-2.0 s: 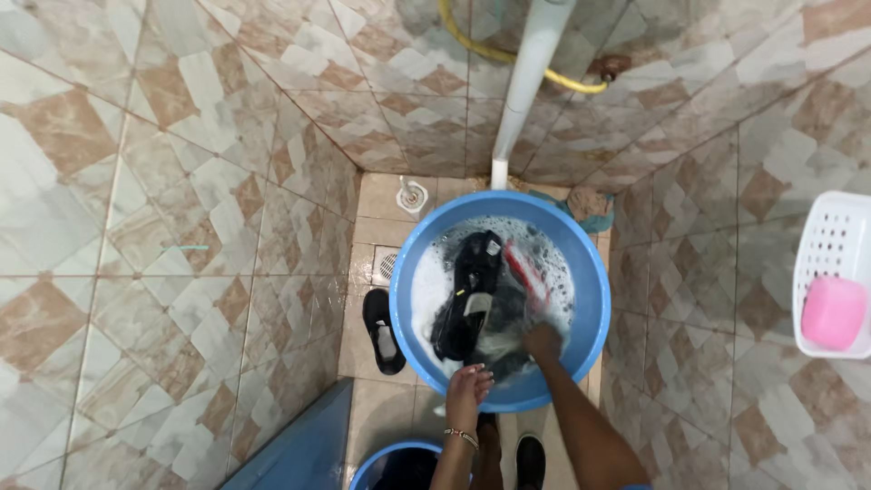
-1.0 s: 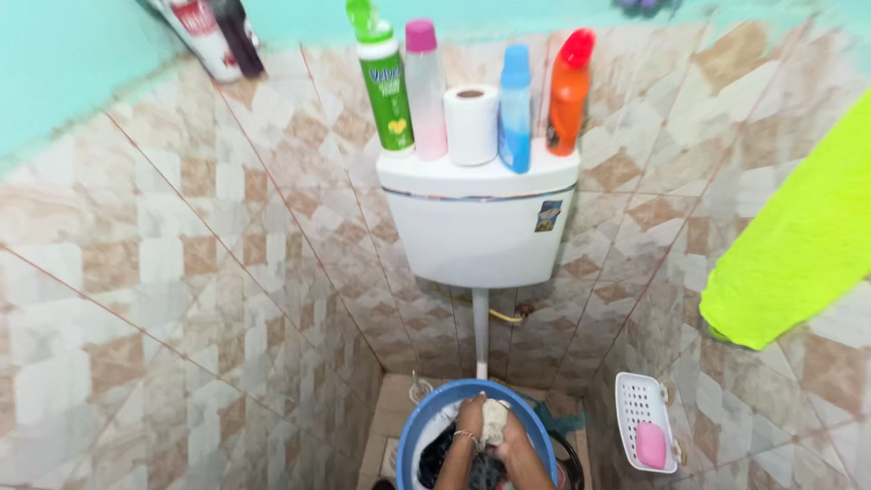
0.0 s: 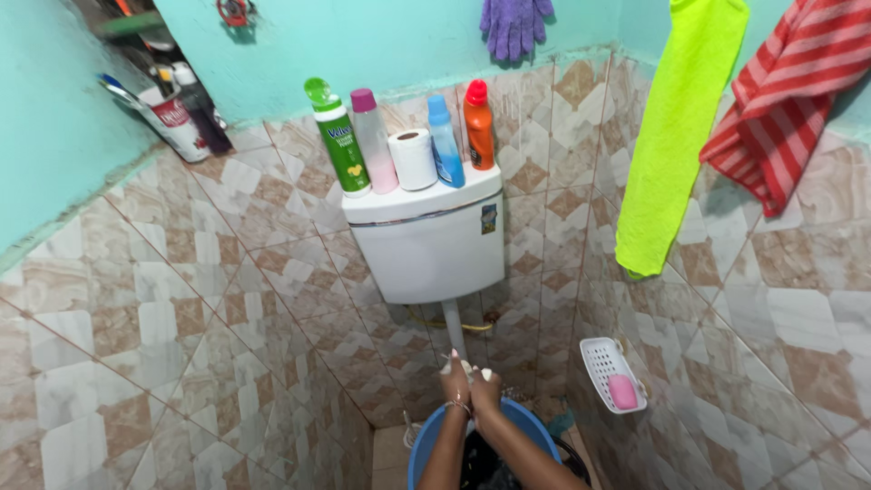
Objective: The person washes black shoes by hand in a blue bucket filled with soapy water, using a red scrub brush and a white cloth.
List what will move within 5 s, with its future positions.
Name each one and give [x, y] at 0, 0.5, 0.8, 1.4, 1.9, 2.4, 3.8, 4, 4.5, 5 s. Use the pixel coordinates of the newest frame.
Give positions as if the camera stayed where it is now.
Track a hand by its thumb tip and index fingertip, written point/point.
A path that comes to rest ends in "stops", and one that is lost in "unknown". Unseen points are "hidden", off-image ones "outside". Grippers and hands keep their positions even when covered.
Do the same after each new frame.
black shoe: [479, 460] [479, 460] [479, 460] [479, 460] [474, 476] [479, 472] [460, 429] [463, 421] [467, 427] [443, 431]
white cloth: [465, 370] [481, 379] [491, 415] outside outside outside [460, 407] [452, 401] hidden hidden
cream soap bar: [486, 374] [502, 376] [573, 352] [606, 383] stops
left hand: [455, 344]/[467, 357] [476, 351]/[485, 365] [471, 391]/[484, 392] outside outside outside [426, 411]/[441, 395] [428, 405]/[450, 389] [436, 402]/[459, 395] [409, 401]/[442, 385]
right hand: [476, 366]/[475, 371] [490, 371]/[493, 373] [570, 360]/[582, 343] outside outside outside [476, 418]/[469, 401] [466, 422]/[454, 402] [436, 411]/[425, 393] [420, 414]/[411, 401]

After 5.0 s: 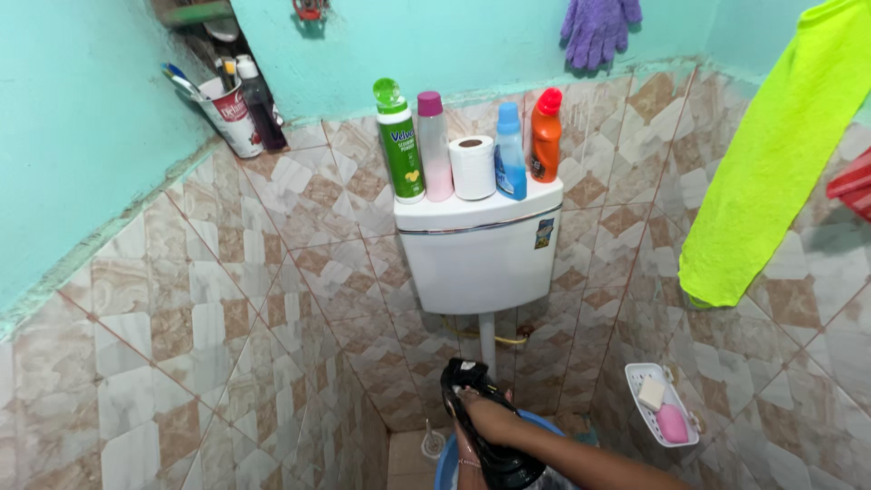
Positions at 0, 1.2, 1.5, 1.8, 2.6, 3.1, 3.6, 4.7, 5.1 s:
black shoe: [487, 429] [490, 414] [503, 407] [504, 411] [500, 442] [524, 422] [527, 415] [528, 404] [526, 421]
white cloth: hidden hidden [525, 383] [529, 411] [532, 440] [512, 446] [518, 454] [513, 437] [538, 366]
left hand: [451, 396]/[484, 383] [477, 381]/[479, 379] [505, 392]/[473, 371] [456, 392]/[477, 364] [477, 432]/[493, 421] [487, 432]/[504, 423] [482, 428]/[501, 421] [481, 420]/[502, 410] [506, 425]/[515, 414]
right hand: [462, 410]/[452, 397] [500, 414]/[497, 426] [519, 363]/[504, 372] [514, 384]/[510, 389] [531, 416]/[522, 415] [505, 447]/[502, 437] [508, 451]/[507, 438] [502, 435]/[505, 428] [534, 347]/[541, 346]

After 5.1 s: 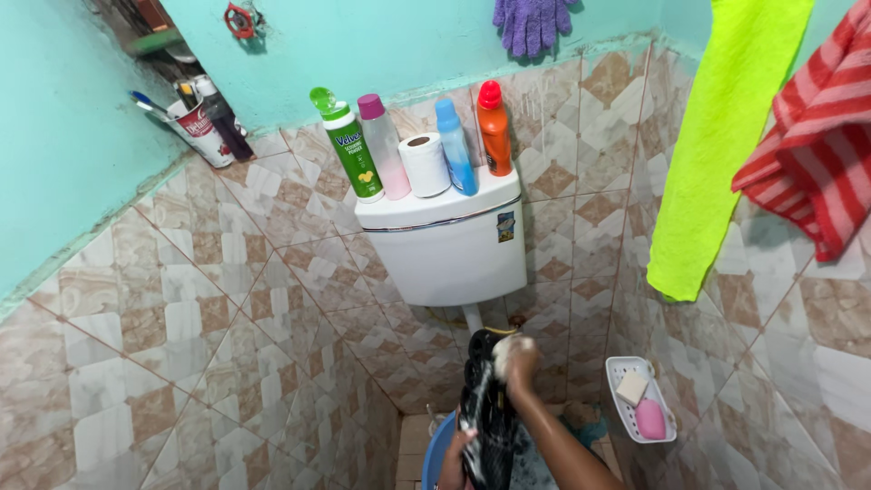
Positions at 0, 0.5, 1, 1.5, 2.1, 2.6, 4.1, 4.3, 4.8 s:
black shoe: [487, 408] [472, 417] [490, 396] [486, 430] outside outside outside outside outside
white cloth: [508, 355] [488, 373] [506, 356] [510, 383] outside [447, 447] outside [470, 469] [440, 457]
left hand: [462, 412]/[477, 401] [446, 372]/[438, 354] [511, 418]/[473, 360] [500, 455]/[476, 400] outside/[446, 487] outside outside outside outside/[433, 471]
right hand: [503, 336]/[513, 335] [482, 356]/[486, 348] [495, 339]/[489, 343] [493, 376]/[491, 388] [498, 464]/[499, 468] [449, 451]/[441, 436] [438, 483]/[444, 472] [457, 464]/[462, 457] [437, 439]/[440, 440]

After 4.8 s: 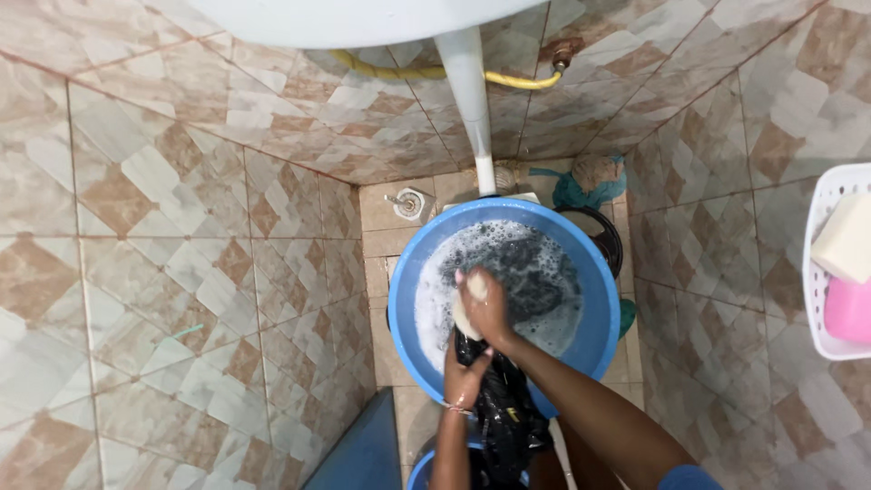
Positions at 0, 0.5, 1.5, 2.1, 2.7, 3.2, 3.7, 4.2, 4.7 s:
black shoe: [501, 406] [480, 396] [503, 341] [500, 344] [519, 339] [500, 347] [515, 348] [508, 331] [493, 355]
white cloth: [468, 308] [513, 265] [481, 288] [496, 275] [455, 372] [514, 296] [534, 257] [473, 387] [490, 314]
left hand: [490, 359]/[462, 325] [462, 364]/[444, 333] [497, 332]/[482, 314] [481, 359]/[462, 341] [475, 359]/[475, 343] [483, 381]/[465, 354] [503, 410]/[482, 364] [487, 407]/[463, 368] [479, 412]/[469, 363]
right hand: [461, 284]/[464, 283] [504, 251]/[506, 250] [498, 277]/[490, 270] [493, 247]/[475, 261] [446, 374]/[455, 366] [512, 280]/[525, 268] [523, 239]/[527, 232] [464, 380]/[459, 368] [472, 301]/[477, 293]

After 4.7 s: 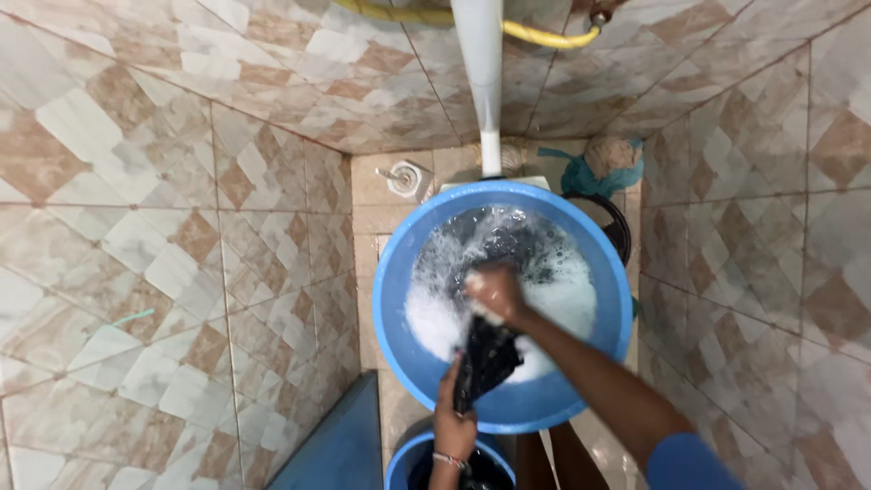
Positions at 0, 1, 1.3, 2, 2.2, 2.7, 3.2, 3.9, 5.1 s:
black shoe: [486, 357] [461, 310] [450, 289] [476, 313] [489, 350] [559, 467] outside outside hidden
black shoe: [411, 323] [411, 323] [411, 323] [411, 323] [411, 323] [411, 323] [411, 323] [411, 323] [394, 331]
white cloth: [483, 299] [524, 240] [526, 309] [462, 323] [508, 284] [515, 251] stops
left hand: [466, 414]/[458, 361] [473, 382]/[440, 345] [495, 336]/[443, 302] [446, 349]/[454, 315] [518, 381]/[469, 345] outside/[522, 439] outside outside [409, 386]/[385, 370]
right hand: [466, 291]/[472, 282] [509, 241]/[520, 223] [525, 307]/[527, 295] [458, 334]/[449, 336] [540, 287]/[531, 294] [577, 315]/[550, 315] [535, 477]/[520, 436] outside [386, 460]/[374, 442]

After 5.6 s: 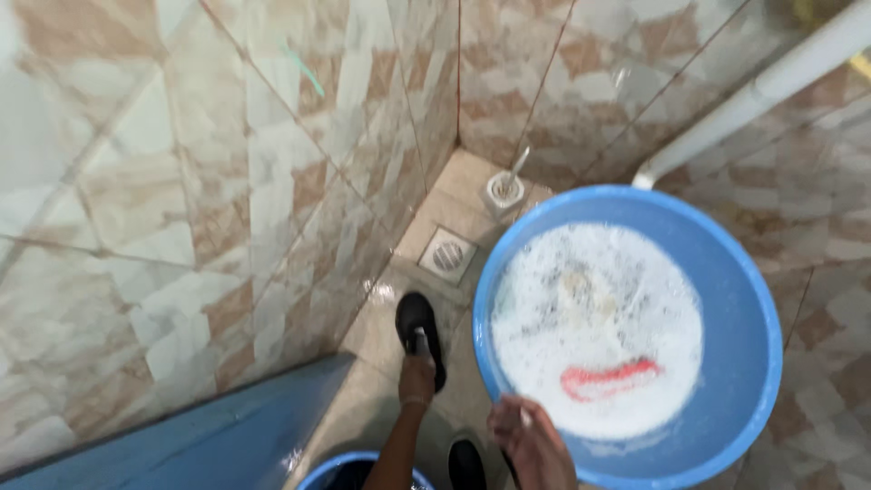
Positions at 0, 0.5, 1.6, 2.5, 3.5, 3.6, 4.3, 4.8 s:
black shoe: [419, 338] [426, 354] [583, 315] [581, 279] [617, 308] stops
white cloth: [582, 293] [582, 293] [591, 321] [522, 369] [544, 369] [556, 372] [619, 336] [659, 311]
left hand: [431, 359]/[426, 356] [446, 379]/[430, 379] [618, 394]/[617, 375] [590, 311]/[583, 306] [593, 358]/[618, 367] [632, 340]/[667, 347] [792, 334]/[741, 338] outside
right hand: [529, 426]/[509, 400] [553, 444]/[530, 418] [641, 317]/[655, 290] [642, 290]/[608, 313] [643, 370]/[634, 345] [675, 385]/[663, 353] outside outside/[843, 314]

